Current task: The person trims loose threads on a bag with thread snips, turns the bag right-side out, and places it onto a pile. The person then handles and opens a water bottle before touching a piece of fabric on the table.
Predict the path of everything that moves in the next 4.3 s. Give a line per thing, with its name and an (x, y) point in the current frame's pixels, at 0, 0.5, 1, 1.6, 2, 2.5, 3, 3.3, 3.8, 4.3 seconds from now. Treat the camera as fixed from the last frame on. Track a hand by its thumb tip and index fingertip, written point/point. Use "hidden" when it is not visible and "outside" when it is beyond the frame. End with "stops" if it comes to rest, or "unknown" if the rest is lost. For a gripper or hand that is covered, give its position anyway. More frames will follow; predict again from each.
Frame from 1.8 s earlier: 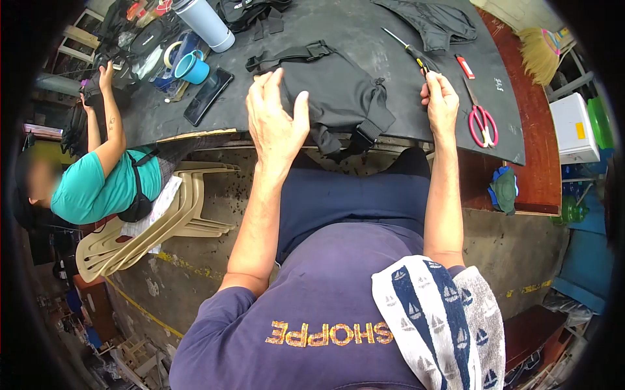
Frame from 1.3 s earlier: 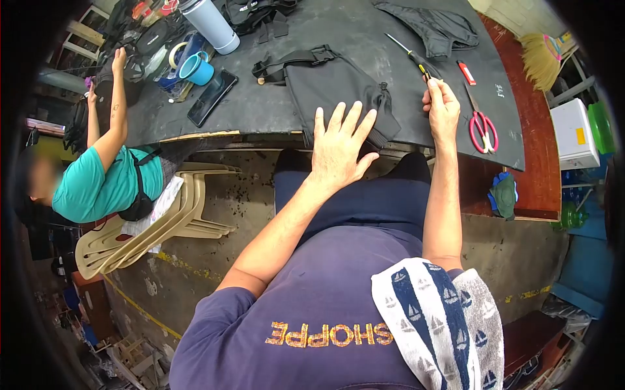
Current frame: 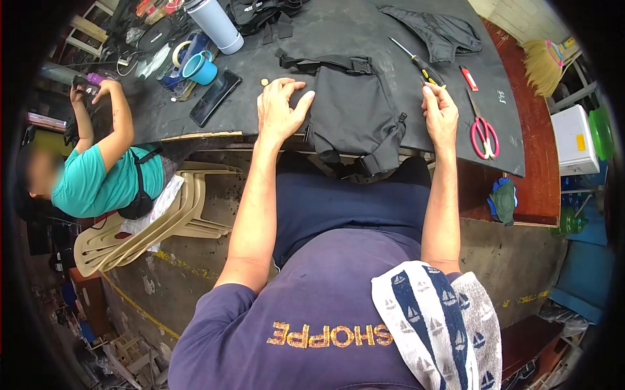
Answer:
black Yamaha bag with straps: (350, 112) (350, 112) (350, 112) (350, 112) (350, 112) (350, 112) (350, 112) (364, 108) (365, 116) (366, 105)
small metal thread snips: (426, 84) (427, 84) (429, 96) (430, 97) (429, 98) (426, 98) (425, 98) (424, 95) (343, 50) (404, 46)
left hand: (311, 95)/(301, 85) (309, 97)/(302, 80) (310, 94)/(302, 80) (319, 100)/(302, 81) (319, 101)/(302, 80) (315, 97)/(301, 79) (322, 100)/(300, 75) (367, 107)/(344, 75) unknown
right hand: (424, 88)/(422, 86) (425, 89)/(422, 86) (419, 91)/(420, 87) (418, 90)/(420, 87) (416, 92)/(419, 87) (412, 94)/(419, 89) (409, 95)/(418, 89) (408, 93)/(417, 91) (336, 63)/(350, 48) (402, 51)/(407, 43)

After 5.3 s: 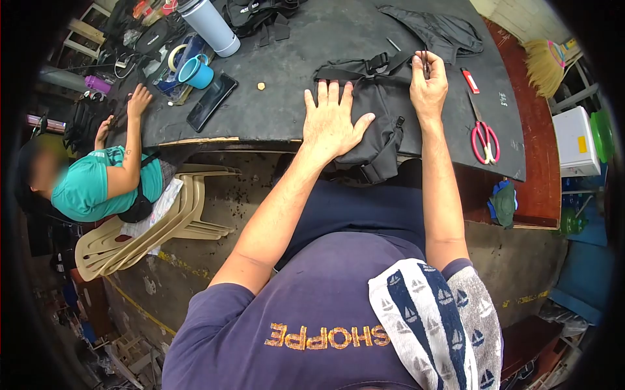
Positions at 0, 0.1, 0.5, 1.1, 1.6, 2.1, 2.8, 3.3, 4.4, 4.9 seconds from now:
black Yamaha bag with straps: (364, 109) (365, 109) (365, 108) (367, 108) (368, 109) (369, 109) (348, 90) (356, 94) (326, 78) (335, 69)
small metal thread snips: (425, 64) (427, 66) (424, 67) (417, 90) (413, 91) (411, 93) hidden hidden hidden (333, 49)
right hand: (414, 56)/(417, 53) (416, 58)/(420, 56) (413, 59)/(417, 57) (403, 81)/(403, 81) (400, 84)/(400, 85) (396, 84)/(398, 89) (400, 84)/(403, 94) (402, 86)/(405, 98) (325, 58)/(338, 59) (327, 50)/(337, 52)

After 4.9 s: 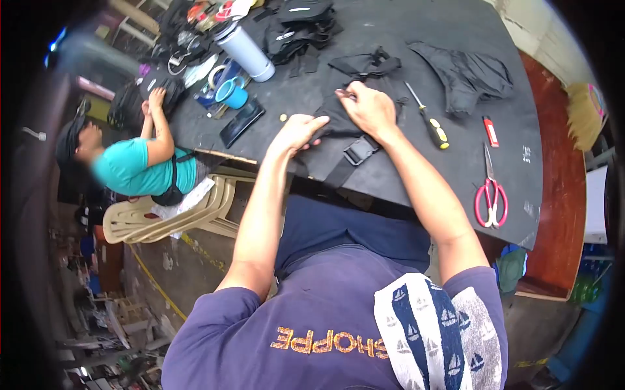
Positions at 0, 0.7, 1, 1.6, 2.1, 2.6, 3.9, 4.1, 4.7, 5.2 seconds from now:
black Yamaha bag with straps: (344, 113) (346, 115) (347, 112) (352, 104) (267, 103) hidden (367, 78) (361, 43) outside (318, 26)
small metal thread snips: (346, 93) (351, 96) (364, 85) (382, 84) (396, 84) hidden (402, 63) (394, 17) (382, 55) (375, 79)
left hand: (329, 119)/(321, 134) (333, 132)/(325, 134) (318, 129)/(318, 131) (271, 182)/(278, 181) (236, 200)/(237, 185) unknown
right hand: (339, 94)/(351, 95) (346, 100)/(356, 98) (351, 81)/(361, 85) (355, 87)/(367, 98) (412, 57)/(412, 77) unknown

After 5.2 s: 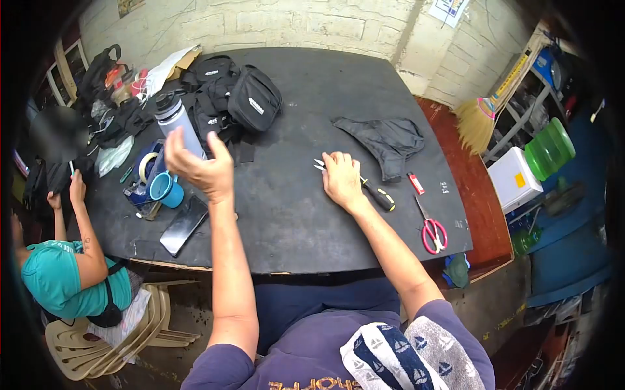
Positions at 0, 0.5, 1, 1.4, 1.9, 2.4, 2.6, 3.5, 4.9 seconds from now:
small metal thread snips: (321, 165) (326, 172) (326, 172) (333, 173) stops
pale blue water bottle with black lid: (180, 127) (180, 127) (180, 127) (180, 127) (180, 127) (180, 127) (180, 127) (213, 132) (366, 232)
right hand: (321, 171)/(323, 158) (323, 177)/(326, 166) (333, 166)/(336, 155) (527, 170)/(510, 135) (558, 202)/(551, 173) (562, 260)/(562, 237) (555, 270)/(555, 249) (378, 234)/(384, 216) (347, 264)/(365, 184)

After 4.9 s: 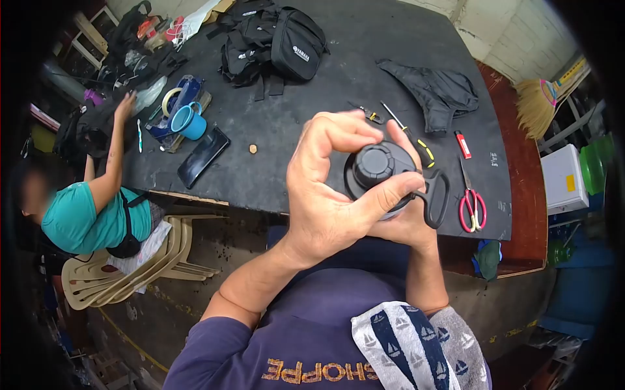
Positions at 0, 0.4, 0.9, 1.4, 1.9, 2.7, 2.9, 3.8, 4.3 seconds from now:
pale blue water bottle with black lid: (383, 180) (405, 179) (399, 187) (403, 196) (369, 232) (431, 293) (495, 324) hidden hidden
left hand: (402, 189)/(389, 127) (383, 175)/(361, 96) (388, 184)/(402, 106) (423, 192)/(425, 161) (525, 262)/(520, 209) (337, 114)/(332, 105) stops
right hand: (354, 217)/(391, 121) (365, 216)/(399, 133) (362, 216)/(384, 153) (368, 224)/(383, 176) (360, 245)/(368, 194) (419, 291)/(426, 310) unknown

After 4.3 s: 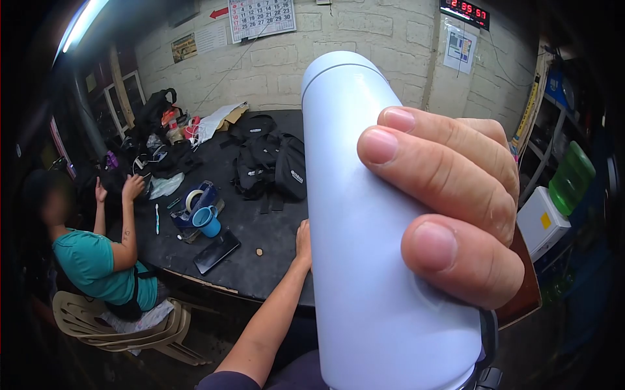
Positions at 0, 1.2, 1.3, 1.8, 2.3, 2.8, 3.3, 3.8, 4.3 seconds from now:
pale blue water bottle with black lid: (384, 239) (374, 241) (373, 240) (374, 234) (372, 223) (372, 285) (385, 269) (350, 249) (352, 251)
left hand: (322, 227)/(321, 222) (321, 229)/(319, 224) (321, 229)/(319, 224) (322, 229)/(321, 222) (321, 228)/(320, 222) (326, 222)/(325, 219) (393, 271)/(389, 233) (349, 246)/(346, 219) (363, 251)/(324, 198)
right hand: (338, 262)/(369, 219) (332, 244)/(361, 217) (332, 242)/(361, 217) (332, 235)/(363, 216) (334, 218)/(365, 203) (357, 272)/(357, 250) (333, 288)/(341, 257) (332, 276)/(343, 247) (331, 274)/(342, 246)

